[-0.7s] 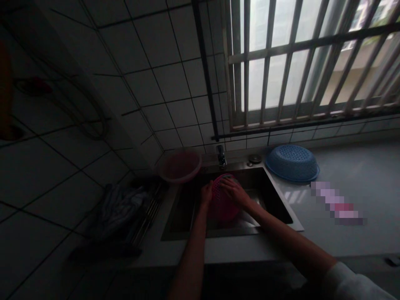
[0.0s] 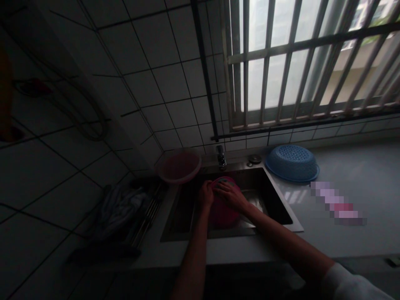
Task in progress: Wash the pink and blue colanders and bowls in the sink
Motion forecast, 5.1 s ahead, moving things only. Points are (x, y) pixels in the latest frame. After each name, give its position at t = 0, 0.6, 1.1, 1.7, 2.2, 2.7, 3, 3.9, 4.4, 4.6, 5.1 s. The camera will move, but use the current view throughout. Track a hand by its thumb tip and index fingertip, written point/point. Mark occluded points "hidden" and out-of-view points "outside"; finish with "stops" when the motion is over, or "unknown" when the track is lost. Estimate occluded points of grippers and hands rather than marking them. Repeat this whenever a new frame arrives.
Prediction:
bright pink colander: (224, 203) (224, 200) (225, 198) (226, 196) (225, 197) (226, 197) (226, 197) (226, 196) (227, 195) (228, 194) (227, 202)
green scrubbing sponge: (221, 185) (216, 193) (217, 189) (223, 181) (228, 183) (230, 182) (217, 188) (218, 188) (218, 188) (233, 179) (217, 192)
right hand: (219, 196)/(212, 191) (217, 201)/(209, 199) (218, 199)/(210, 196) (222, 192)/(216, 188) (227, 187)/(220, 182) (227, 186)/(221, 181) (218, 198)/(211, 197) unknown

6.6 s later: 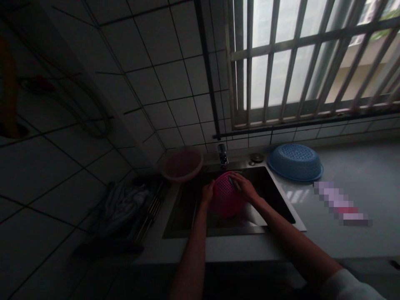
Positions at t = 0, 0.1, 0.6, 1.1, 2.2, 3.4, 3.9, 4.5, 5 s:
green scrubbing sponge: (234, 182) (230, 179) (225, 181) (220, 185) (228, 180) (231, 179) (231, 181) (227, 183) (227, 181)
right hand: (231, 183)/(225, 178) (228, 186)/(222, 181) (224, 194)/(217, 190) (222, 195)/(214, 193) (227, 188)/(221, 182) (229, 183)/(225, 175) (230, 183)/(225, 175) (228, 186)/(222, 179) (227, 188)/(221, 182)

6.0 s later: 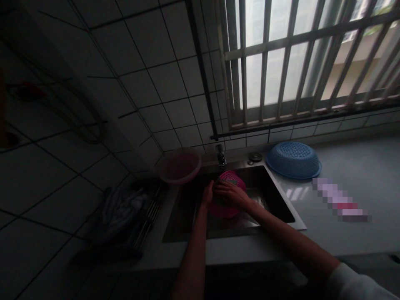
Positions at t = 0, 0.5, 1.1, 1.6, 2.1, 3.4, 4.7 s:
green scrubbing sponge: (217, 192) (221, 191) (229, 182) (225, 184) (227, 184) (222, 186) (223, 187)
right hand: (221, 197)/(213, 192) (224, 192)/(217, 185) (230, 183)/(228, 174) (227, 186)/(223, 178) (229, 184)/(226, 176) (226, 190)/(219, 181) (230, 184)/(224, 178)

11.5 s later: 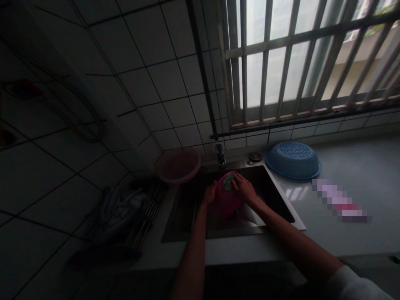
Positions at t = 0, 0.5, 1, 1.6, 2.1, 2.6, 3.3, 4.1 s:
green scrubbing sponge: (228, 182) (218, 192) (221, 190) (217, 198) (217, 195) (230, 182) (219, 189) (230, 182)
right hand: (231, 181)/(230, 174) (222, 193)/(218, 183) (223, 191)/(219, 183) (220, 198)/(212, 191) (220, 196)/(211, 190) (233, 184)/(227, 180) (223, 192)/(218, 184) (233, 182)/(226, 176)

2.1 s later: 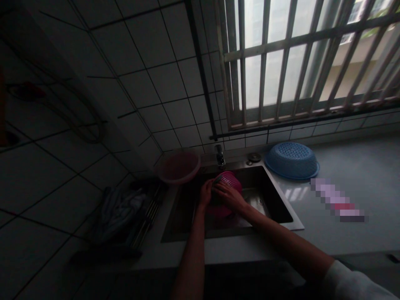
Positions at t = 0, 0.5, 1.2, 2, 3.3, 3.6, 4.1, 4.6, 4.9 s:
green scrubbing sponge: (216, 195) (229, 183) (218, 189) (229, 183) (216, 198) (233, 182) (227, 184) (219, 190) (232, 182)
left hand: (212, 181)/(216, 182) (211, 181)/(215, 191) (212, 179)/(216, 191) (210, 179)/(216, 191) (210, 183)/(213, 189) (212, 181)/(214, 190) (213, 180)/(216, 189) stops
right hand: (219, 196)/(211, 191) (233, 185)/(226, 180) (223, 192)/(217, 184) (232, 183)/(225, 177) (217, 200)/(211, 195) (231, 184)/(225, 181) (228, 187)/(222, 181) (224, 192)/(216, 189) (235, 182)/(228, 177)

